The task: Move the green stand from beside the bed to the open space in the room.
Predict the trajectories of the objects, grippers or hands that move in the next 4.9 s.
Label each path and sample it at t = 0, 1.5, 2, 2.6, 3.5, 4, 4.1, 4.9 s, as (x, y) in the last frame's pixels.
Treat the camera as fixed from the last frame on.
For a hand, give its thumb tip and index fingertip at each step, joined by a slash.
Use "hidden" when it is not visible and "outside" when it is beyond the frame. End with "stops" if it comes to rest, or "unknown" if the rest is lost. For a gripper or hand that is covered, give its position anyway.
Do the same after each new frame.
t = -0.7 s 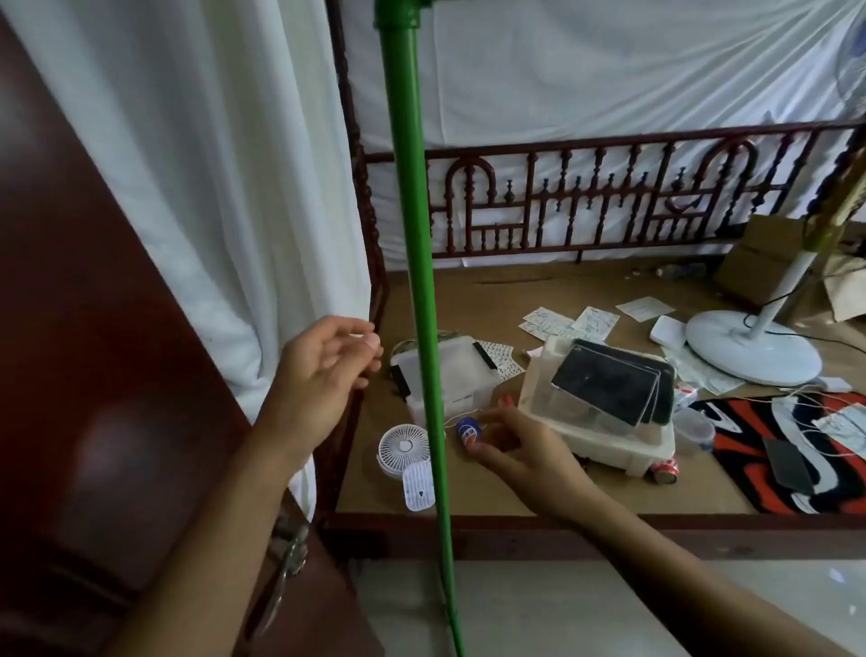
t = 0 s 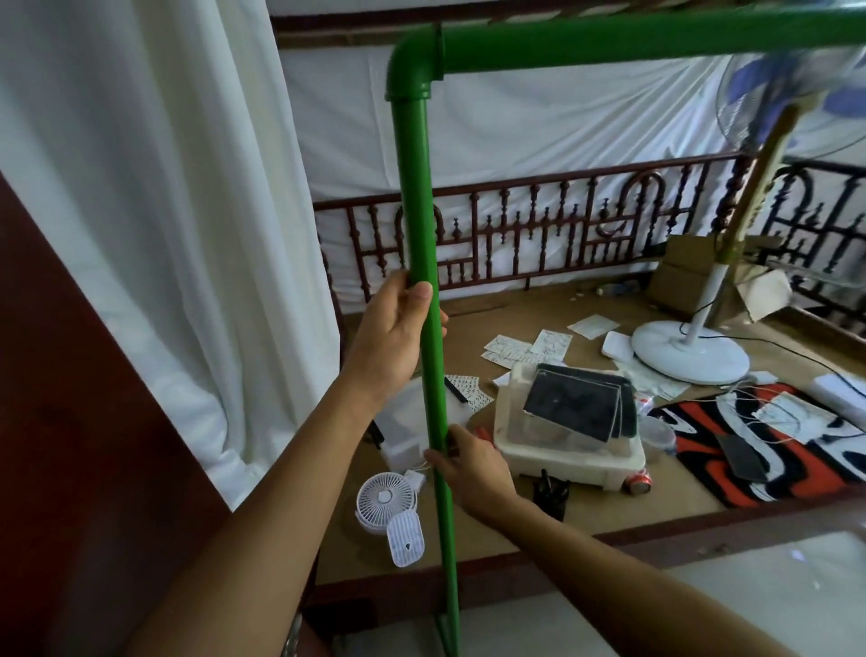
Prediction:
green pipe clothes stand: (430, 332) outside outside outside hidden hidden hidden outside
left hand: (426, 281)/(437, 290) outside outside outside unknown
right hand: (423, 448)/(437, 447) outside outside outside unknown

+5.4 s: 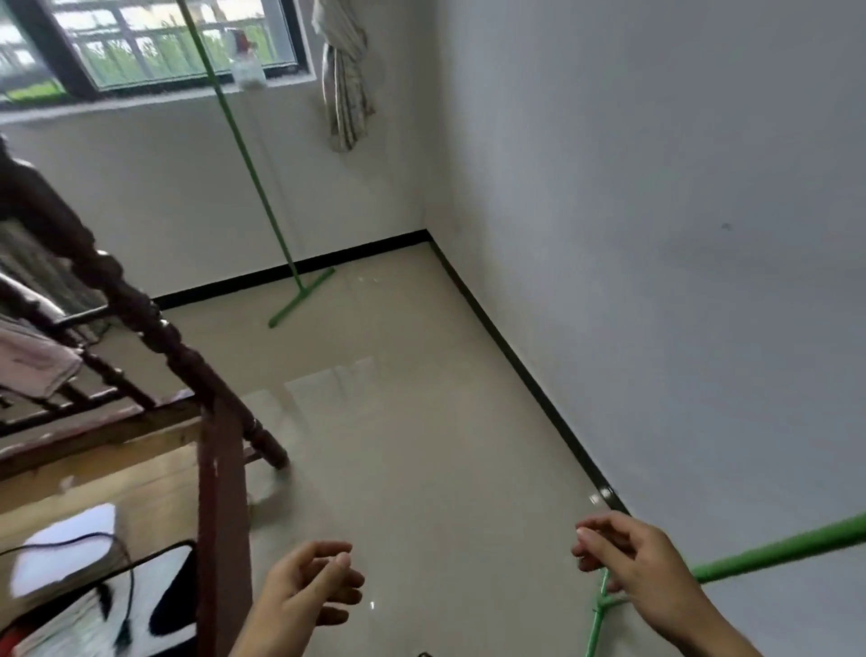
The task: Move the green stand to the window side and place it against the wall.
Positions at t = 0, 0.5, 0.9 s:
left hand: (346, 559)/(354, 558) (233, 435)/(241, 435) (233, 277)/(235, 279)
right hand: (580, 535)/(575, 537) (423, 373)/(418, 371) (356, 238)/(352, 236)

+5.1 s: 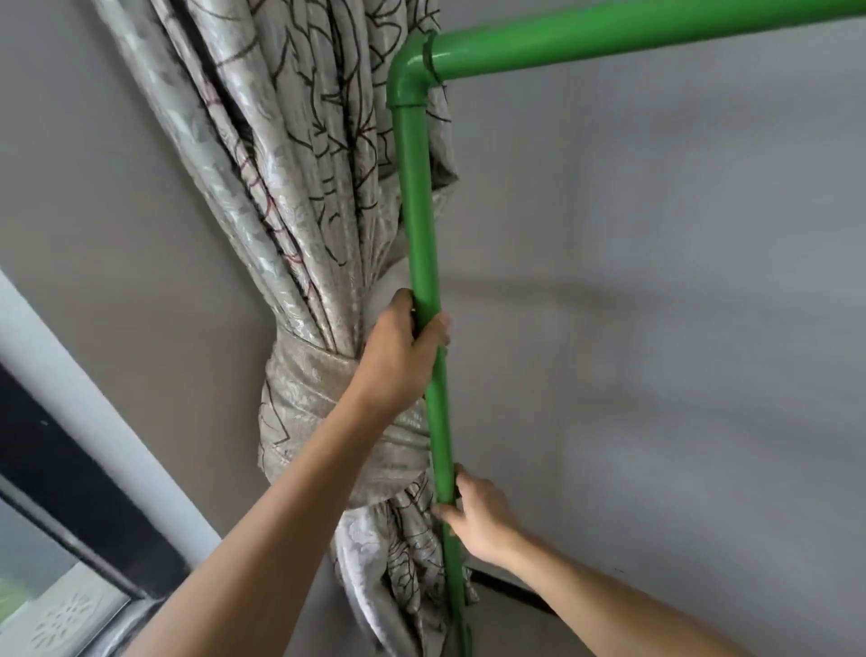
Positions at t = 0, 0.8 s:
green pipe clothes stand: (430, 332) (419, 298)
left hand: (444, 310)/(433, 317) (419, 284)/(408, 287)
right hand: (432, 505)/(441, 482) (425, 446)/(430, 435)

